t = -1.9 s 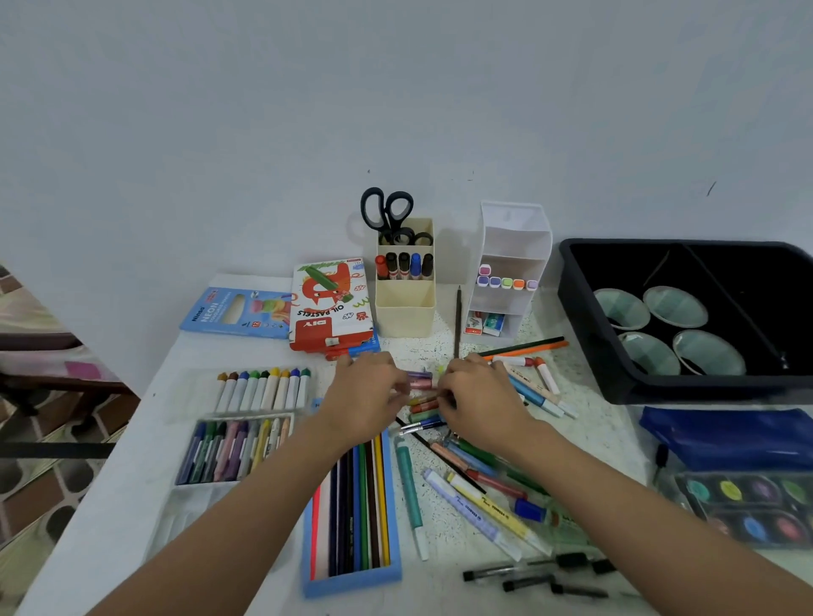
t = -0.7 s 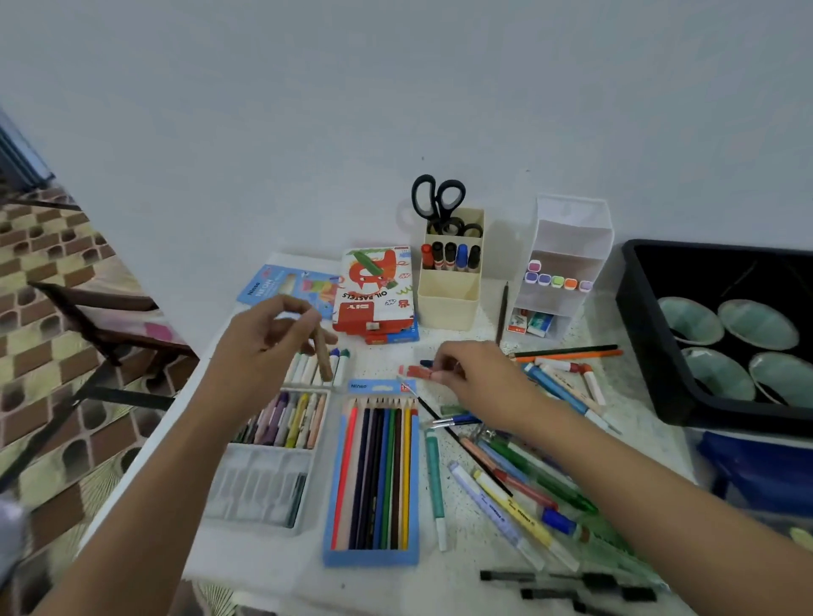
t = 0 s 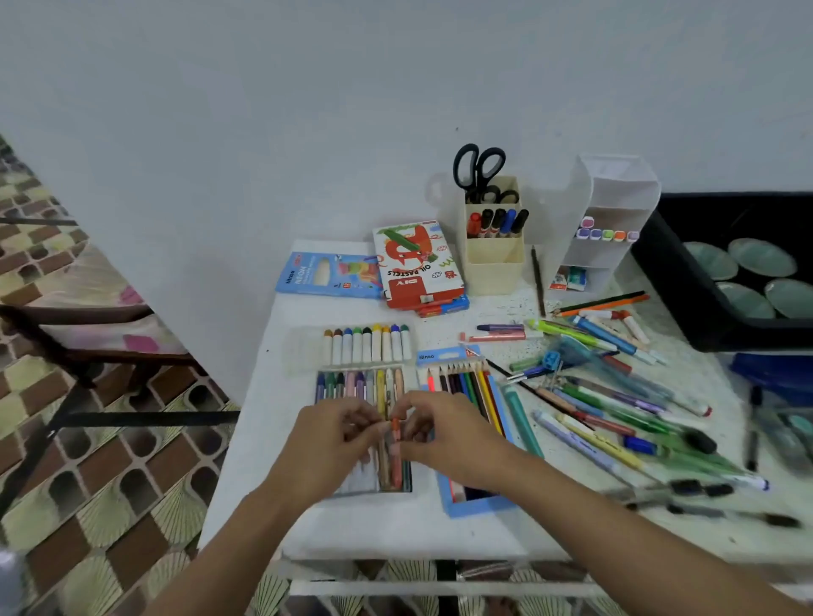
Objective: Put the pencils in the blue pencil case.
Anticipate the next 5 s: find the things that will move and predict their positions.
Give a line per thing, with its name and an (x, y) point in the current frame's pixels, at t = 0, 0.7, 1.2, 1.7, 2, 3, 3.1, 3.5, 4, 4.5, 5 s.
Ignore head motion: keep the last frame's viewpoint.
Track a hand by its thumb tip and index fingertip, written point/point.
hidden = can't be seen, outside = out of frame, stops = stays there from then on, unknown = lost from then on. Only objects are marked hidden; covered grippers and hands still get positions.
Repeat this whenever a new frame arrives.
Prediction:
purple oil pastel: (500, 328) (500, 328) (500, 328) (500, 328) (500, 328) (503, 327) (504, 327) (516, 327) (495, 354) (443, 368) (352, 441)
light blue oil pastel: (578, 404) (578, 404) (578, 404) (578, 404) (578, 404) (578, 404) (578, 404) (578, 404) (567, 396) (568, 378) (440, 407)
translucent gray ruler: (607, 370) (607, 370) (607, 370) (607, 370) (608, 362) (611, 338) (618, 332) (636, 357) stops
left hand: (388, 425)/(383, 428) (391, 482)/(395, 434) (389, 478)/(391, 444) (444, 373)/(446, 374) (490, 320)/(497, 309) (499, 326)/(501, 318) (500, 325)/(502, 320) (516, 329)/(521, 320) (501, 338)/(501, 323) (457, 352)/(451, 330) (373, 423)/(362, 409)
right hand: (394, 445)/(393, 424) (389, 453)/(396, 419) (390, 450)/(396, 429) (477, 390)/(481, 400) (568, 366)/(556, 358) (600, 354)/(590, 328) (605, 348)/(601, 329) (587, 380)/(586, 380) (579, 391)/(593, 397) (572, 379)/(590, 389) (449, 404)/(454, 408)

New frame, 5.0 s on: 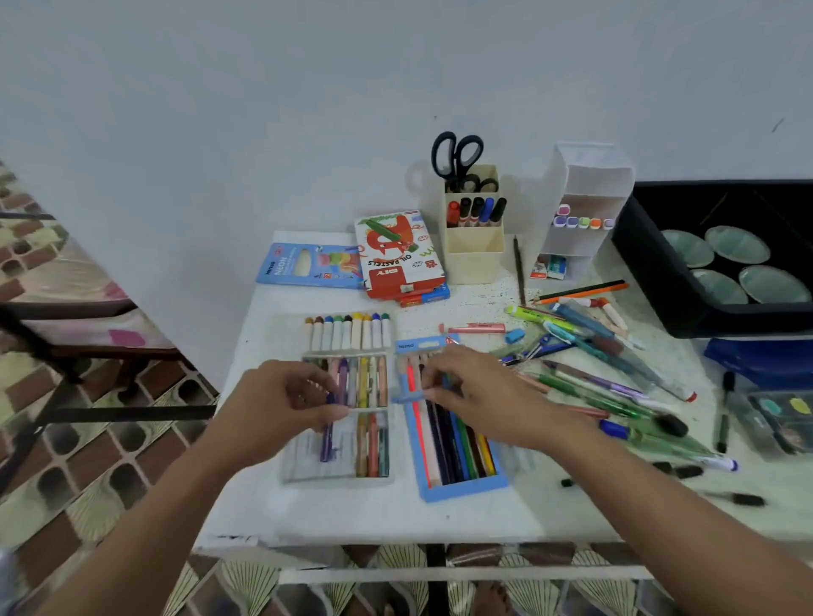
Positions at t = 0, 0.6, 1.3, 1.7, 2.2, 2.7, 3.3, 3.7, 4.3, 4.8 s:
purple oil pastel: (328, 429) (336, 444) (339, 451) (340, 449) (340, 448) (340, 436) (342, 429) (343, 425) hidden hidden
light blue oil pastel: (417, 395) (353, 444) (351, 452) (352, 437) (352, 437) (352, 437) (352, 437) (352, 437) hidden hidden
teal marker: (502, 419) (502, 419) (502, 419) (502, 419) (502, 419) (502, 419) (503, 422) (503, 424) (513, 415) (531, 419)
lavender marker: (561, 436) (561, 436) (561, 436) (561, 436) (561, 436) (561, 436) (540, 425) (527, 418) (579, 379) (580, 354)
left hand: (348, 411)/(337, 397) (339, 430)/(343, 412) (339, 464)/(341, 430) (341, 462)/(347, 420) (351, 461)/(350, 427) (355, 460)/(345, 420) (427, 405)/(427, 398) (500, 384)/(511, 369) (496, 399)/(491, 388) (506, 404)/(513, 379)
right hand: (425, 391)/(429, 395) (354, 435)/(343, 418) (345, 458)/(350, 426) (354, 444)/(357, 405) (354, 449)/(359, 405) (358, 441)/(370, 410) (456, 392)/(452, 391) (530, 436)/(527, 418) (560, 355)/(567, 363) (566, 323)/(558, 322)

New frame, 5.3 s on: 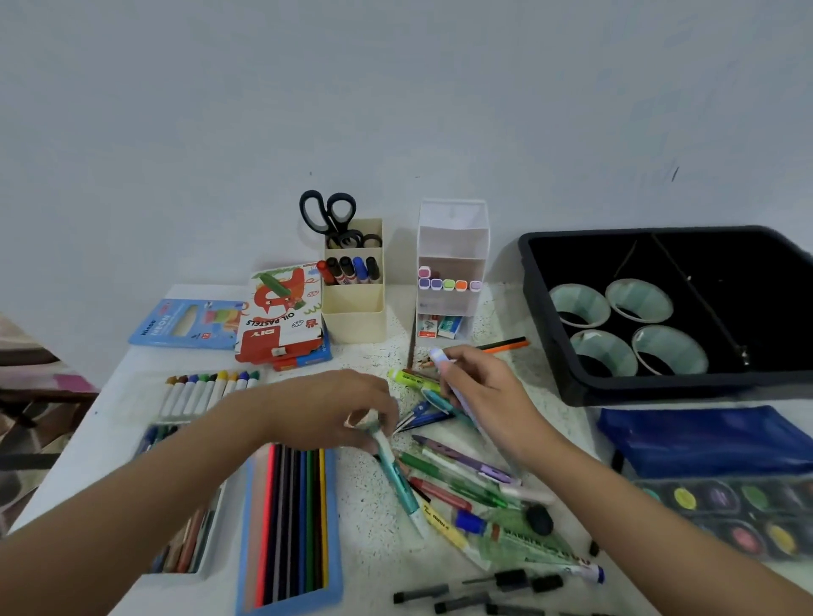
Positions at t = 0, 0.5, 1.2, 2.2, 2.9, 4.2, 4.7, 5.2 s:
teal marker: (399, 480) (414, 280) (432, 276) stops
lavender marker: (455, 385) (468, 277) (457, 276) (451, 273) stops
pink marker: (349, 395) (349, 395) (349, 395) (349, 395) (357, 392) (434, 246) (437, 239) (462, 282)
lime green marker: (417, 380) (417, 380) (417, 380) (417, 380) (397, 377) (496, 259) (489, 265) (482, 274)
left hand: (380, 448)/(393, 434) (400, 266)/(394, 255) (445, 283)/(435, 265) (412, 312)/(407, 314) (346, 393)/(342, 383) (461, 257)/(454, 253) (462, 249)/(454, 241) (479, 284)/(472, 274)
right hand: (438, 357)/(430, 369) (473, 253)/(473, 243) (458, 279)/(456, 271) (451, 307)/(444, 308) (394, 370)/(405, 372) (497, 254)/(501, 238) (490, 266)/(487, 253) (484, 273)/(486, 264)

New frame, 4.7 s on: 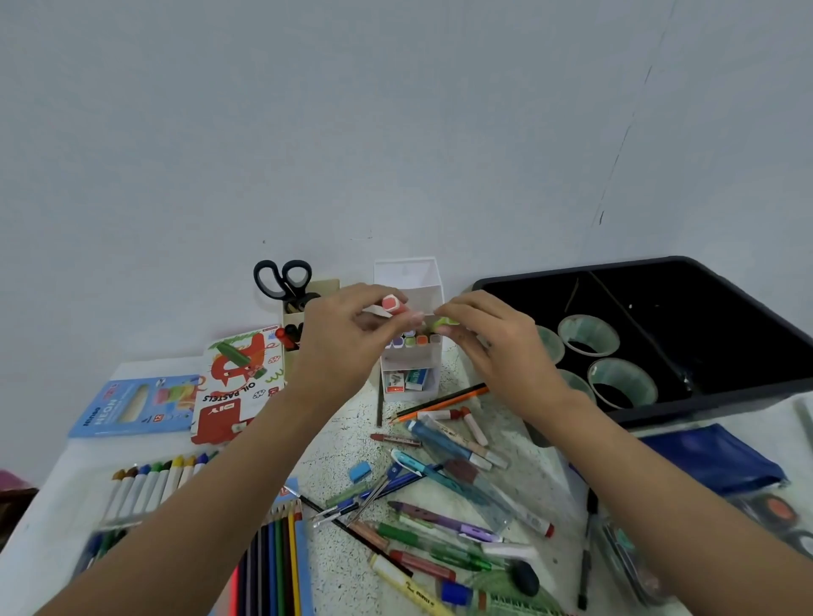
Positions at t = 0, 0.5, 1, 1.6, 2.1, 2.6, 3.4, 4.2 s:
pink marker: (391, 304) (421, 337) (423, 334) (423, 330) (423, 328) (423, 328) (423, 328) hidden
yellow marker: (412, 588) (412, 588) (412, 588) (412, 588) (412, 588) (425, 602) (392, 538) (362, 305)
pale peach marker: (447, 432) (447, 432) (447, 432) (447, 432) hidden hidden (446, 430) (423, 292)
left hand: (415, 313)/(407, 305) (437, 341)/(430, 329) (428, 322)/(429, 321) (423, 331)/(431, 321) (397, 548)/(397, 537) (389, 591)/(401, 566) (361, 504)/(377, 503) (361, 307)/(351, 285)
right hand: (444, 324)/(440, 311) (440, 330)/(441, 320) (442, 328)/(436, 319) (449, 359)/(437, 323) (458, 505)/(452, 507) (467, 494)/(459, 489) (457, 429)/(459, 439) (417, 299)/(418, 290)

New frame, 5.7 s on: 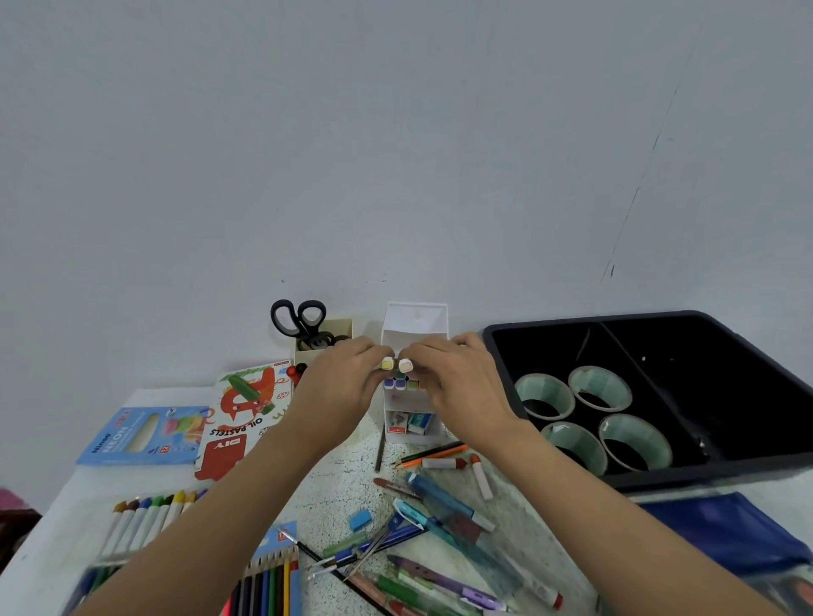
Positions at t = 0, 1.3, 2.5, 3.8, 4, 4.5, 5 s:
translucent gray ruler: (470, 531) (470, 531) (470, 531) (470, 531) (470, 531) (460, 513) (493, 488)
turquoise pen: (434, 530) (434, 530) (434, 530) (434, 530) (434, 530) (434, 530) (460, 539)
left hand: (389, 363)/(392, 362) (392, 369)/(391, 363) (391, 368)/(384, 356) (385, 374)/(384, 362) (404, 447)/(407, 448) (430, 578)/(436, 560) (449, 547)/(461, 511)
right hand: (420, 364)/(405, 367) (417, 367)/(402, 371) (404, 369)/(398, 361) (403, 386)/(395, 346) (443, 415)/(431, 394) (467, 554)/(458, 513) (518, 511)/(502, 496)

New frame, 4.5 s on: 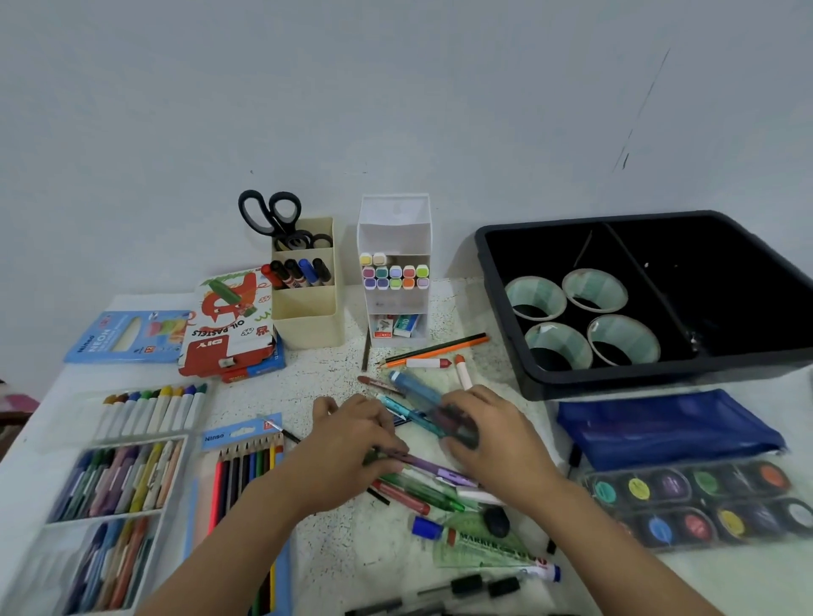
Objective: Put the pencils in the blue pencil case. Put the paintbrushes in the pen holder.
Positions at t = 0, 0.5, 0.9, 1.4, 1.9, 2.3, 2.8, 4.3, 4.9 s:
translucent gray ruler: (438, 405) (473, 384) (466, 399) (463, 400) (475, 405) (484, 408) (496, 413) stops
white crayon with red tip: (428, 363) (428, 363) (428, 363) (428, 363) (437, 363) (434, 364) (250, 336) (63, 419) (84, 422)
white crayon with orange tip: (462, 372) (462, 372) (462, 372) (462, 372) (454, 363) (447, 356) (336, 369) (82, 420) (89, 423)
turquoise pen: (412, 415) (437, 427) (411, 449) (388, 444) stops
left hand: (407, 460)/(414, 445) (426, 434)/(440, 404) (404, 441)/(402, 435) (385, 438)/(371, 438) (431, 361)/(438, 350) (434, 361)/(428, 363) (255, 341)/(252, 335) (61, 420)/(68, 391) (73, 423)/(83, 404)
right hand: (444, 441)/(438, 406) (497, 405)/(482, 391) (495, 429)/(473, 409) (487, 425)/(473, 419) (458, 386)/(450, 377) (465, 377)/(449, 370) (335, 365)/(323, 345) (76, 406)/(87, 396) (83, 419)/(97, 405)

